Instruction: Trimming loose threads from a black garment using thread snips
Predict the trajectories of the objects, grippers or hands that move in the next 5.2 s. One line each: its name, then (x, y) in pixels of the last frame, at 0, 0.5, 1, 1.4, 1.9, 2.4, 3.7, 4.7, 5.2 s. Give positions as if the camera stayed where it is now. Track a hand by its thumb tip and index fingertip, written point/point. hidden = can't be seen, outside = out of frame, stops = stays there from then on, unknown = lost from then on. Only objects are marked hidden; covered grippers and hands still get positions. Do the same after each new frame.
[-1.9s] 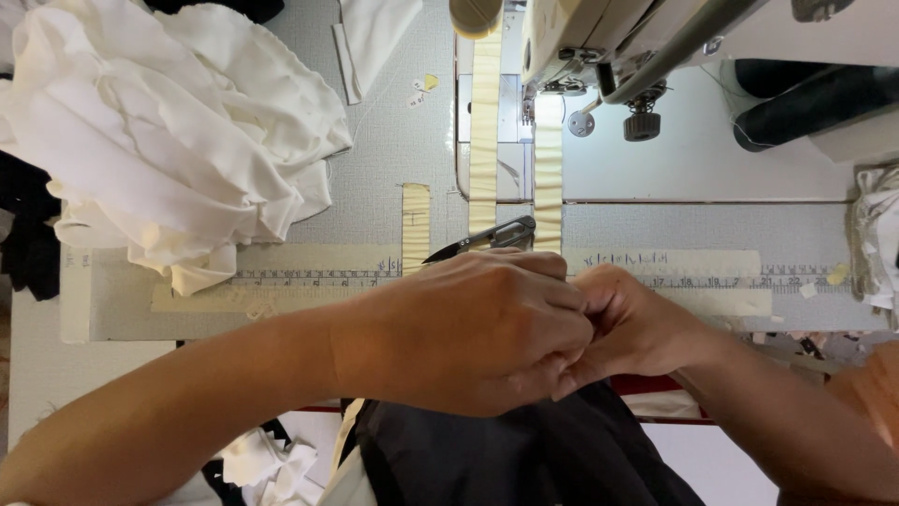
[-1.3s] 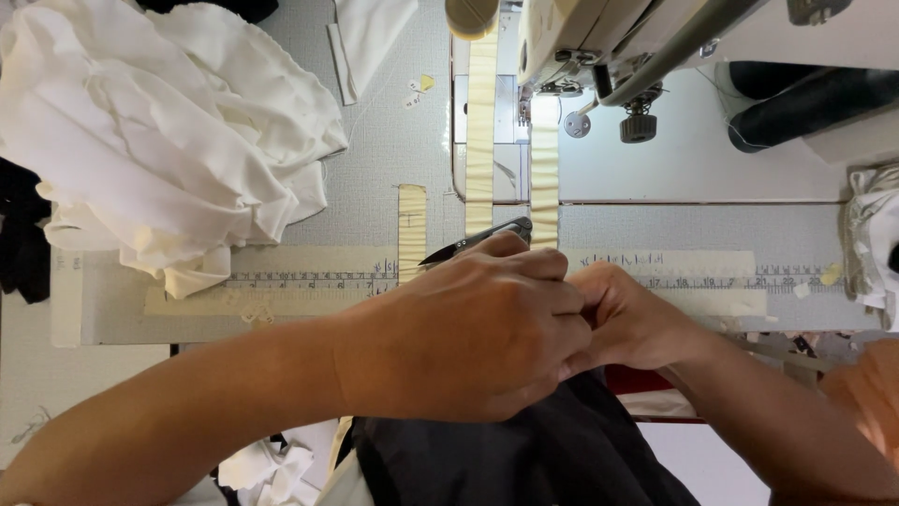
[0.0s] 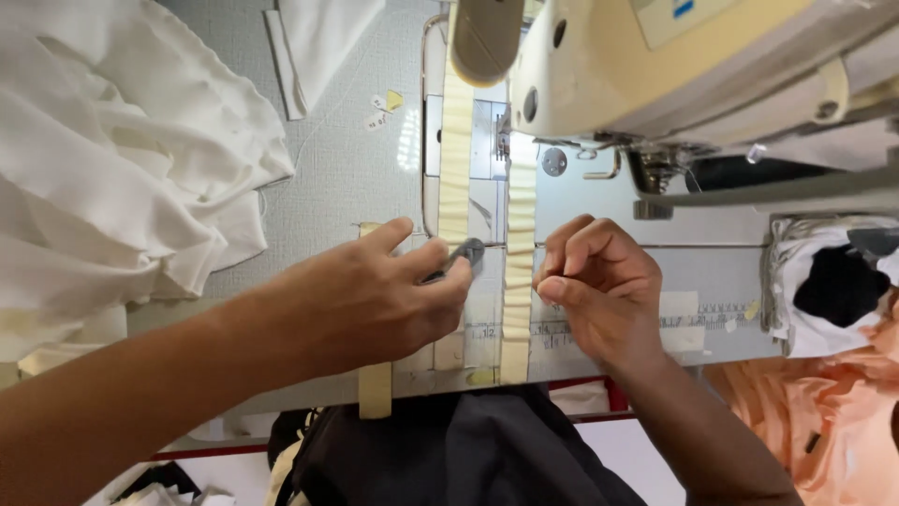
black thread snips: (438, 270) (433, 285) (471, 363) (503, 420) (521, 424) (514, 437) (524, 448) (530, 454) (494, 359)
left hand: (407, 301)/(445, 295) (442, 299)/(422, 294) (465, 378)/(488, 354) (504, 428)/(529, 382) (529, 436)/(530, 398) (527, 452)/(536, 418) (545, 458)/(556, 426) (542, 472)/(563, 443) (526, 360)/(534, 320)
right hand: (541, 283)/(575, 275) (531, 295)/(548, 273) (526, 370)/(531, 348) (539, 418)/(537, 396) (547, 438)/(576, 422) (554, 458)/(576, 435) (558, 471)/(591, 440) (565, 494)/(588, 459) (560, 451)/(582, 439)

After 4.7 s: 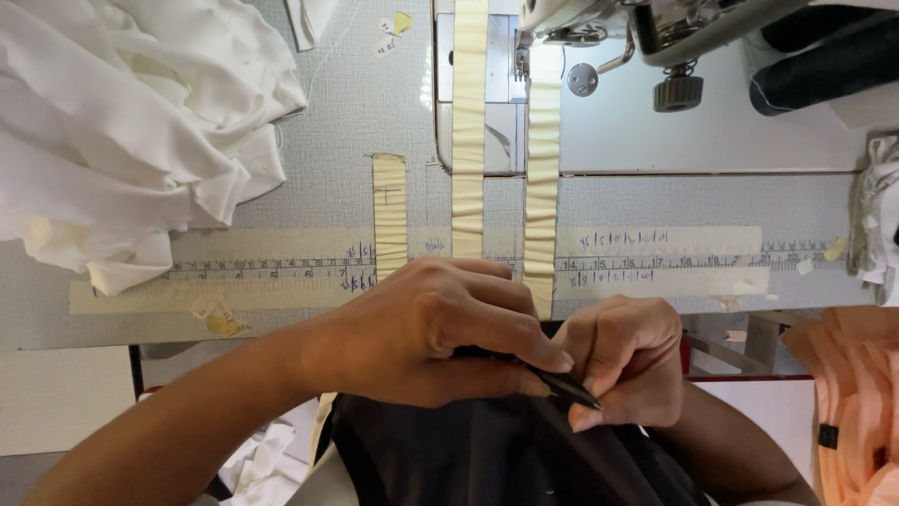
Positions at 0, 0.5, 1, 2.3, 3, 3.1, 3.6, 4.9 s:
black thread snips: (520, 363) (496, 279) (439, 213) (459, 206) (448, 117) (422, 117) (392, 77) (394, 84)
left hand: (539, 390)/(567, 366) (534, 286)/(545, 247) (571, 325)/(570, 324) (473, 223)/(470, 161) (406, 139)/(366, 133) (453, 139)/(460, 131) (435, 99)/(448, 88) (442, 106)/(461, 120)
right hand: (571, 423)/(601, 394) (568, 380)/(594, 371) (551, 333)/(590, 330) (572, 240)/(578, 232) (503, 125)/(502, 140) (479, 124)/(479, 138) (500, 140)/(494, 132) (491, 164)/(489, 143)

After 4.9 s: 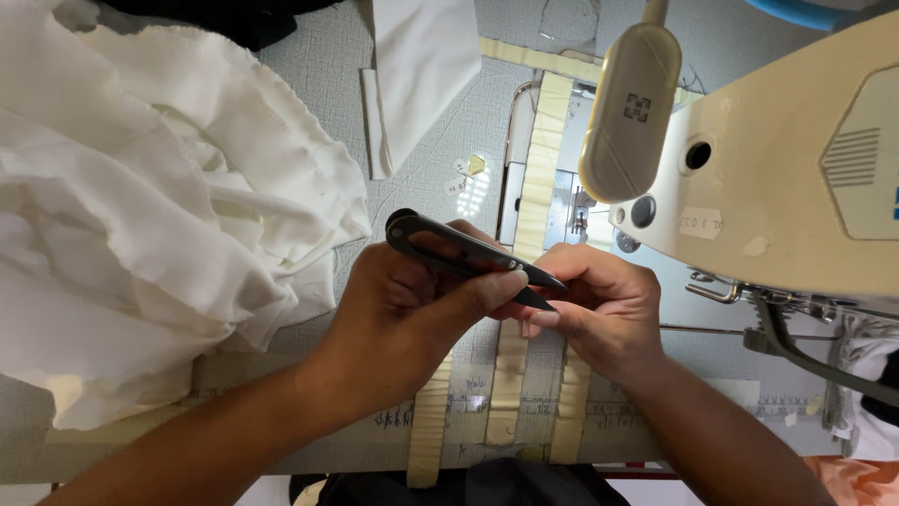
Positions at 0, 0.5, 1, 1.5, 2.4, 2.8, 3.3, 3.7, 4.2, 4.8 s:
black thread snips: (473, 257) (471, 256) (467, 279) (473, 296) (484, 289) stops
left hand: (513, 276)/(529, 290) (514, 273)/(524, 280) (516, 303)/(525, 315) (526, 324)/(531, 337) (527, 315)/(532, 324) (526, 315)/(531, 321) (530, 318)/(536, 324) (528, 326)/(535, 328) (525, 321)/(534, 321) (526, 318)/(533, 322)
right hand: (536, 315)/(531, 287) (537, 316)/(533, 289) (552, 336)/(582, 329) (555, 358)/(585, 349) (558, 362)/(586, 356) (557, 356)/(589, 352) (558, 363)/(587, 355) (562, 368)/(587, 359) (572, 358)/(591, 345) (560, 359)/(582, 349)

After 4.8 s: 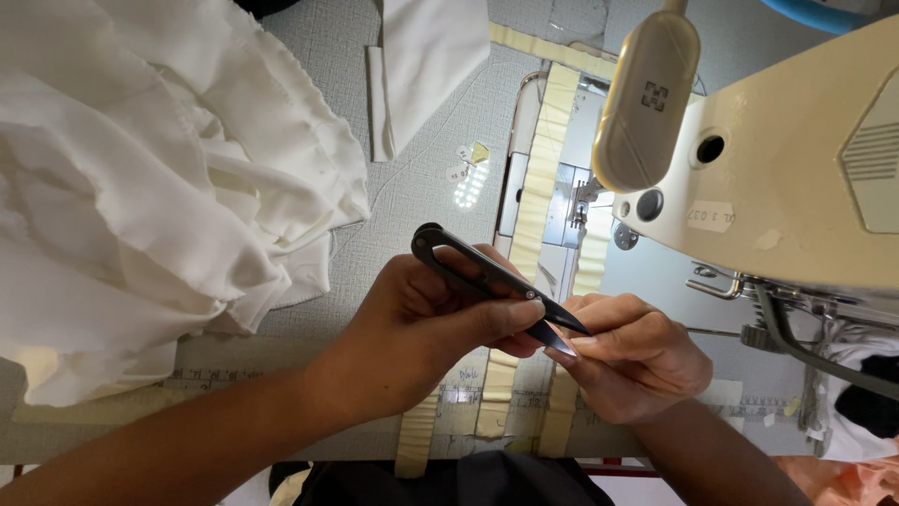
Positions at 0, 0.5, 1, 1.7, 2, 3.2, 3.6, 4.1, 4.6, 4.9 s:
black thread snips: (499, 282) (495, 282) (497, 288) (498, 290) (499, 291) (497, 289) (493, 280) (521, 384) outside outside
left hand: (533, 310)/(539, 314) (534, 313)/(540, 318) (535, 319)/(541, 331) (540, 320)/(541, 333) (536, 323)/(541, 329) (534, 319)/(542, 323) (531, 308)/(539, 311) (559, 416)/(539, 426) outside outside
right hand: (560, 354)/(584, 344) (562, 349)/(589, 343) (566, 350)/(592, 347) (562, 352)/(588, 345) (565, 356)/(591, 347) (559, 353)/(584, 343) (566, 354)/(592, 337) (601, 471)/(628, 465) outside outside

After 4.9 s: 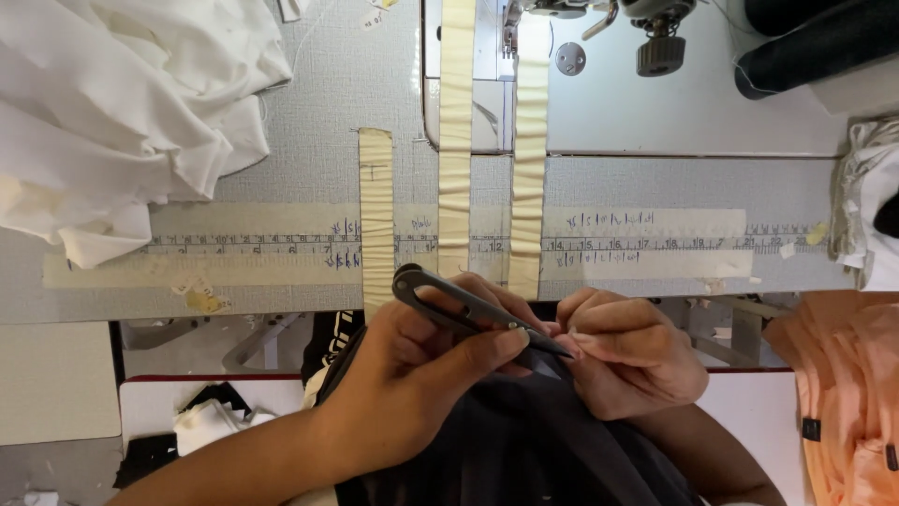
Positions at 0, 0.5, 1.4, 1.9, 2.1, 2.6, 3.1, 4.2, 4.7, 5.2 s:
left hand: (514, 334)/(538, 337) (517, 331)/(539, 332) (520, 342)/(538, 340) (514, 349)/(534, 340) (517, 348)/(529, 342) (524, 346)/(515, 352) (525, 336)/(540, 340) (521, 357)/(533, 354) stops
right hand: (566, 345)/(585, 344) (559, 356)/(582, 352) (560, 375)/(575, 364) (542, 381)/(571, 375) (547, 386)/(568, 378) (559, 390)/(565, 380) (542, 372)/(575, 366) (552, 379)/(565, 372) (539, 373)/(571, 370) (545, 377)/(569, 371)

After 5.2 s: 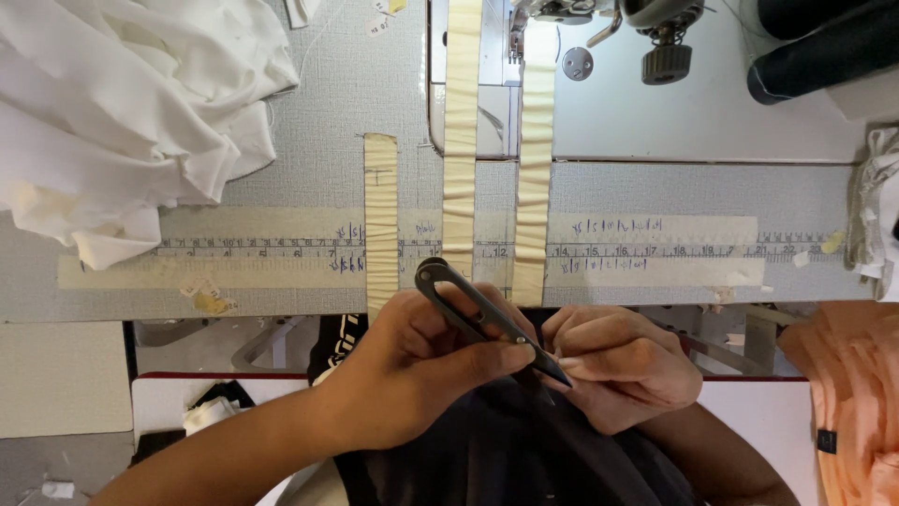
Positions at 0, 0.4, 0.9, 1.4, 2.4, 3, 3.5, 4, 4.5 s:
black thread snips: (493, 323) (486, 317) (490, 325) (492, 324) (494, 325) (494, 319) (489, 317) (489, 314) (451, 198)
left hand: (523, 350)/(534, 350) (520, 343)/(533, 342) (521, 350)/(531, 355) (524, 353)/(535, 346) (523, 349)/(531, 353) (525, 348)/(522, 349) (524, 341)/(531, 344) (519, 330)/(514, 341) (479, 214)/(442, 230)
right hand: (550, 376)/(573, 371) (561, 372)/(578, 362) (549, 371)/(576, 369) (554, 369)/(574, 369) (550, 381)/(571, 373) (560, 367)/(576, 364) (549, 363)/(574, 360) (556, 364)/(571, 360) (588, 307)/(595, 288)

